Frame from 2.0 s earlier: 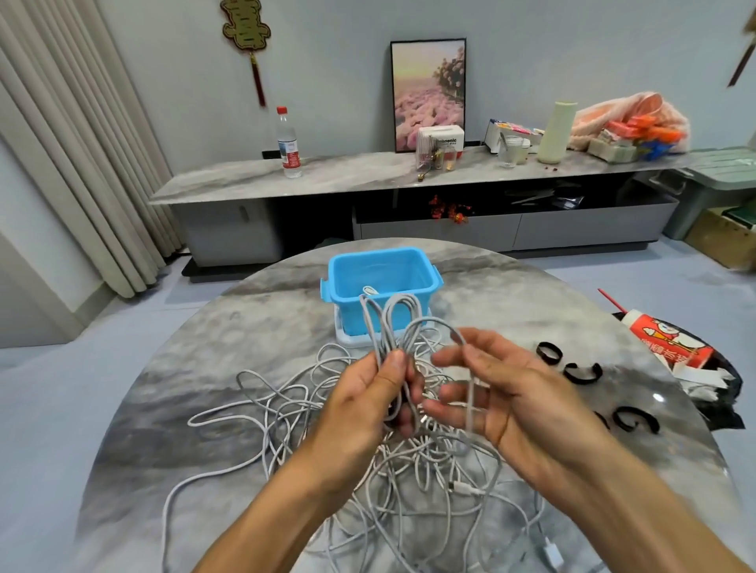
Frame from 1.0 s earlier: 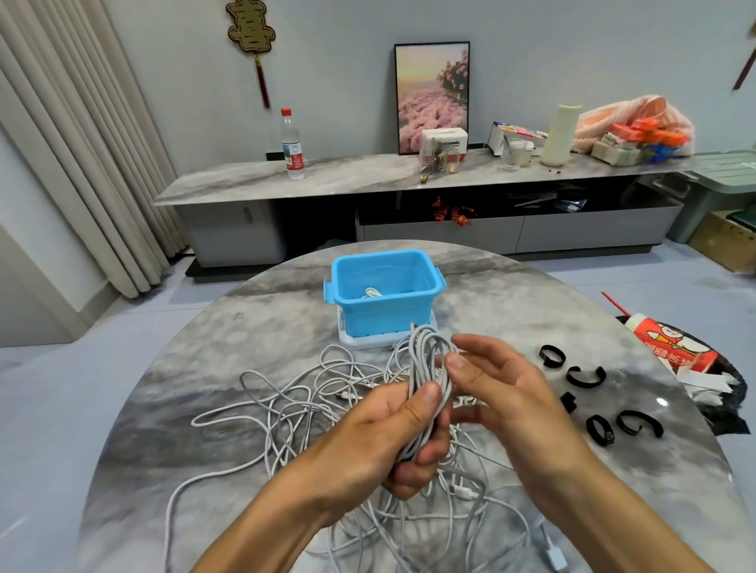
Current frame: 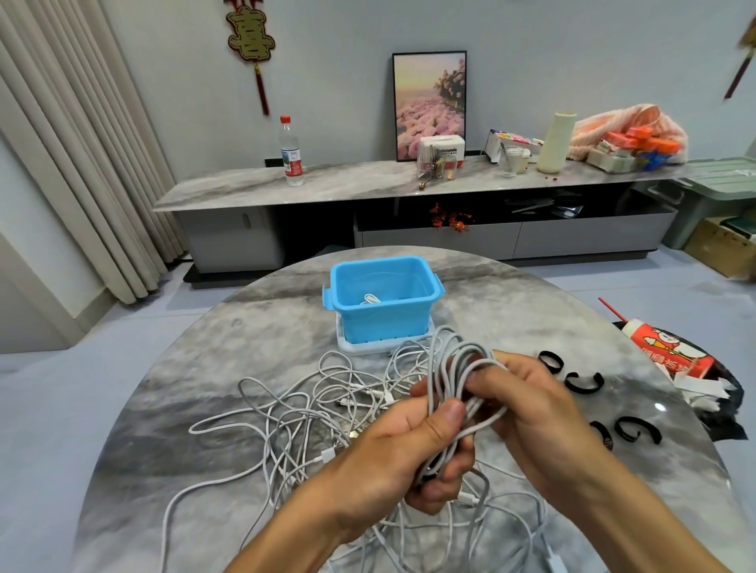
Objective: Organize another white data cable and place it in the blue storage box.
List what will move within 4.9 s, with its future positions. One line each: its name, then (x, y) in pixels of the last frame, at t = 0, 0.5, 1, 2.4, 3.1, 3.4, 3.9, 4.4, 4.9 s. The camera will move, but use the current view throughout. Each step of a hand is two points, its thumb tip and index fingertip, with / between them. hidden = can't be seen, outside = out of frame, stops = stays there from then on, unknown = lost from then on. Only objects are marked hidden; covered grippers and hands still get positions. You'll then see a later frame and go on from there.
coiled white data cable: (454, 396) (479, 420) (473, 396) (423, 327) (156, 267) (264, 286) (287, 285) (397, 337) (447, 383)
left hand: (464, 399)/(463, 443) (493, 412)/(505, 462) (480, 402)/(488, 441) (433, 347)/(450, 374) (188, 266)/(197, 275) (271, 286)/(289, 298) (284, 288)/(302, 304) (403, 361)/(399, 386) (463, 409)/(462, 423)
right hand: (461, 382)/(426, 386) (471, 400)/(443, 400) (466, 346)/(429, 332) (475, 341)/(396, 391) (450, 420)/(437, 415) (407, 463)/(378, 351) (393, 470)/(405, 502) (481, 386)/(471, 412) (482, 338)/(477, 362)

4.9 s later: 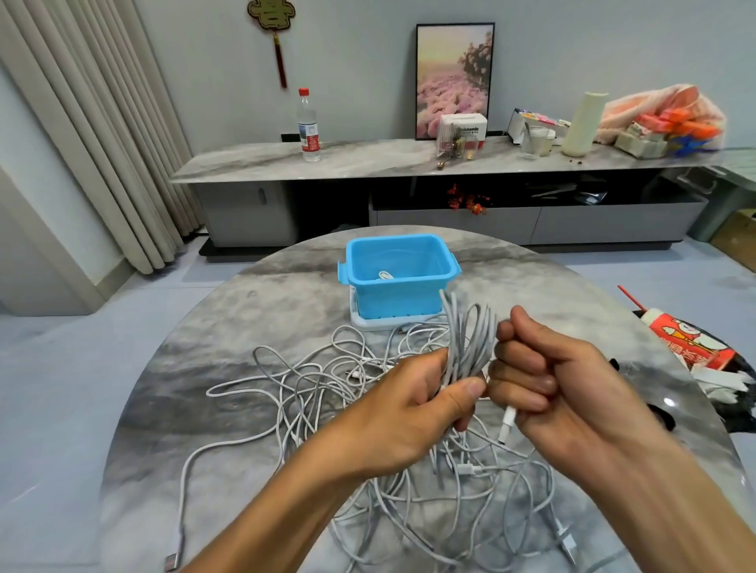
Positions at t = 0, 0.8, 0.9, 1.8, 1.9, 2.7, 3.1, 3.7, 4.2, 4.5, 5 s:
coiled white data cable: (465, 354) (450, 357) (453, 357) (472, 404) (486, 403) (519, 427) (521, 447) (532, 423) (458, 360) (425, 334) (423, 337)
left hand: (481, 380)/(478, 395) (466, 365)/(483, 379) (468, 369)/(497, 385) (501, 414)/(498, 448) (509, 416)/(508, 446) (502, 407)/(553, 454) (531, 418)/(547, 467) (542, 418)/(545, 463) (464, 368)/(468, 402) (432, 338)/(438, 365) (434, 340)/(437, 363)
right hand: (504, 311)/(498, 334) (484, 361)/(457, 343) (483, 357)/(459, 341) (467, 354)/(446, 368) (474, 355)/(462, 363) (546, 289)/(551, 370) (528, 293)/(536, 367) (530, 299)/(548, 372) (571, 298)/(562, 308) (617, 346)/(611, 346) (554, 337)/(537, 325)

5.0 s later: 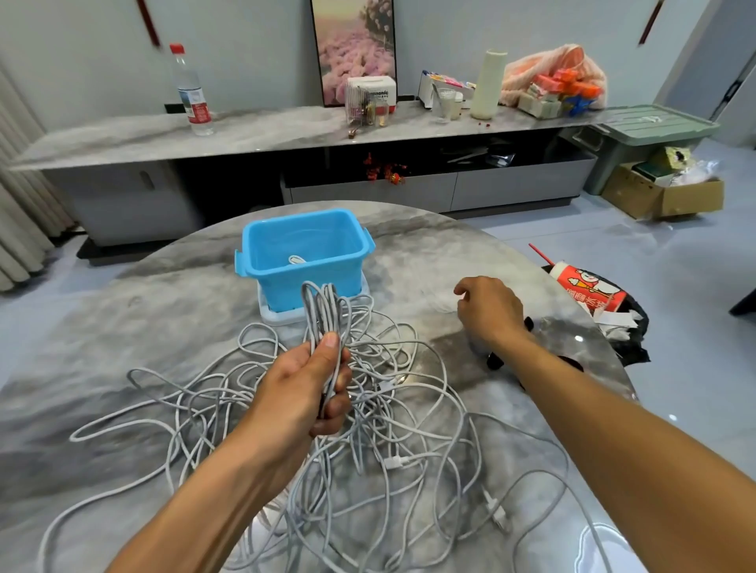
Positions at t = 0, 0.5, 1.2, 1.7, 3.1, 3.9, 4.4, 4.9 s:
coiled white data cable: (325, 331) (315, 329) (312, 328) (338, 336) (344, 317) (381, 358) (429, 422) (418, 410)
white zip tie: hidden hidden hidden hidden (258, 282) (316, 293) (393, 370) (377, 356)
left hand: (337, 332)/(344, 358) (330, 335)/(333, 355) (346, 355)/(356, 371) (360, 364)/(362, 362) (311, 330)/(342, 301) (346, 349)/(372, 324) (400, 406)/(424, 392) (398, 411)/(380, 361)
right hand: (472, 304)/(456, 293) (462, 307)/(455, 313) (301, 363)/(309, 378) (332, 359)/(349, 380) (358, 380)/(343, 314) (348, 395)/(341, 412) (384, 354)/(369, 367) (380, 337)/(384, 356)

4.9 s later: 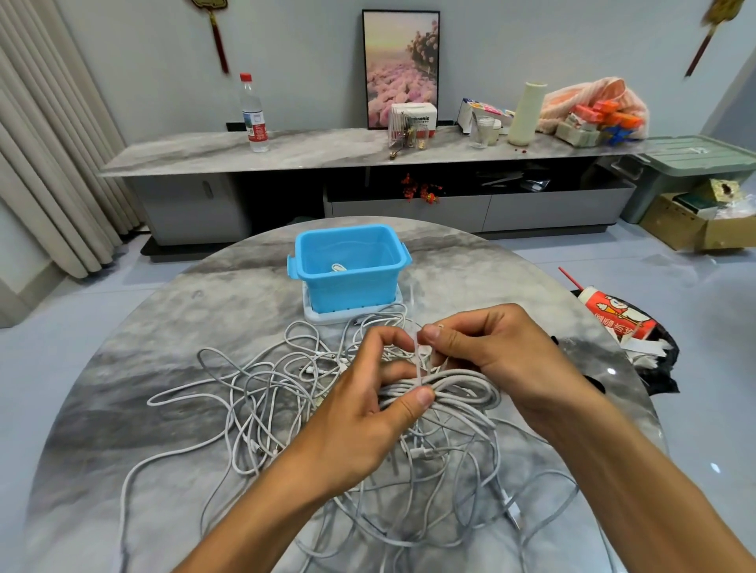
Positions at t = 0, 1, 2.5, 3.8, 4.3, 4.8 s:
coiled white data cable: (449, 395) (407, 361) (379, 336) (388, 341) (386, 349) (384, 354)
white zip tie: (417, 348) (381, 321) (391, 354) (398, 362) (404, 361) (400, 355)
left hand: (433, 394)/(419, 353) (410, 367)/(398, 342) (399, 350)/(385, 307) (405, 357)/(399, 319) (411, 360)/(401, 325) (405, 363)/(407, 338)
right hand: (421, 333)/(421, 350) (384, 358)/(408, 338) (394, 335)/(390, 354) (396, 338)/(387, 346) (398, 336)/(395, 337) (395, 342)/(393, 328)

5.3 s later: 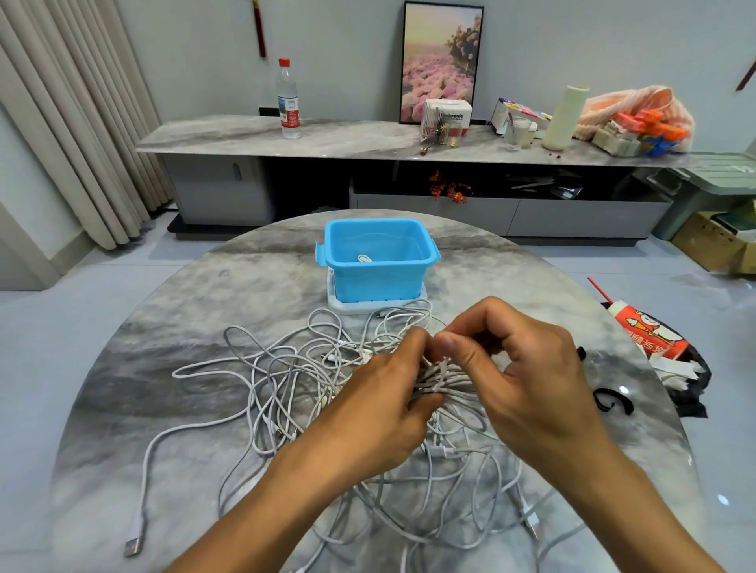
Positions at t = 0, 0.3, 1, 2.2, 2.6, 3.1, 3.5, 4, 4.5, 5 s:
coiled white data cable: (444, 380) (445, 393) (448, 363) (451, 396) (458, 394) (446, 407) (440, 409) (443, 405) (447, 400) (448, 398)
white zip tie: (442, 369) (430, 351) (409, 317) (455, 378) (450, 324) (454, 363) (441, 337) (444, 315) (453, 306) (450, 305)
left hand: (448, 394)/(444, 353) (448, 404)/(439, 385) (442, 380)/(433, 375) (451, 421)/(451, 384) (471, 434)/(474, 400) (453, 383)/(462, 413) (444, 371)/(452, 416) (450, 374)/(460, 398) (460, 378)/(450, 404) (461, 379)/(457, 408)
right hand: (439, 332)/(448, 339) (439, 325)/(452, 335) (455, 343)/(439, 327) (442, 347)/(450, 356) (446, 337)/(454, 346) (445, 342)/(456, 351) (438, 349)/(447, 355) (444, 342)/(453, 349) stops

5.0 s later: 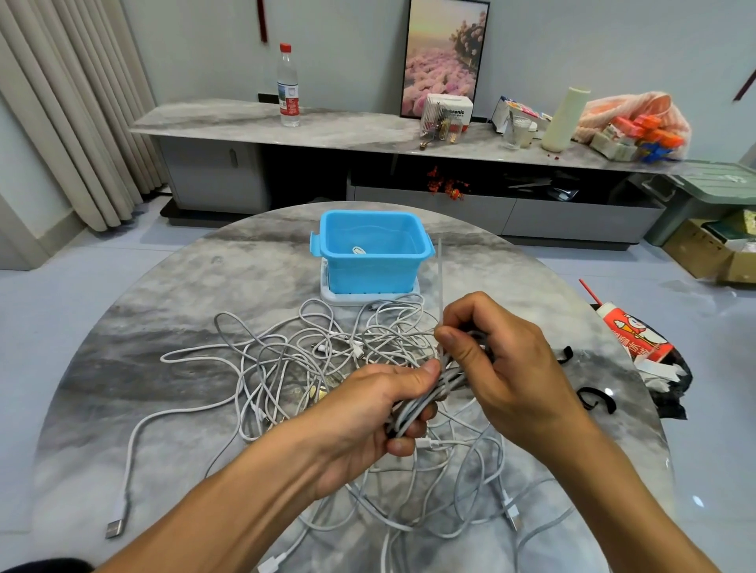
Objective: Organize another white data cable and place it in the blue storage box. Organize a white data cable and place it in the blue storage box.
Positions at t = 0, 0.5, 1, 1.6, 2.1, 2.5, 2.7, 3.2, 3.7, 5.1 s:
coiled white data cable: (435, 390) (431, 386) (428, 372) (420, 389) (431, 367) (438, 341) (400, 245) (387, 255) (381, 253) (381, 253)
white zip tie: (441, 298) (435, 300) (443, 305) (428, 326) (434, 352) hidden hidden hidden hidden hidden
left hand: (448, 371)/(443, 400) (440, 371)/(432, 390) (458, 379)/(447, 360) (440, 395)/(438, 380) (442, 396)/(434, 340) (406, 354)/(418, 323) (384, 263)/(391, 241) (360, 259)/(364, 265) (368, 270)/(378, 265) (384, 308)/(384, 348)
right hand: (436, 331)/(444, 338) (433, 331)/(439, 338) (440, 339)/(446, 349) (421, 352)/(424, 359) (443, 316)/(439, 320) (449, 339)/(441, 334) (443, 335)/(440, 328) (422, 360)/(411, 341) (427, 351)/(421, 346) (470, 282)/(457, 294)

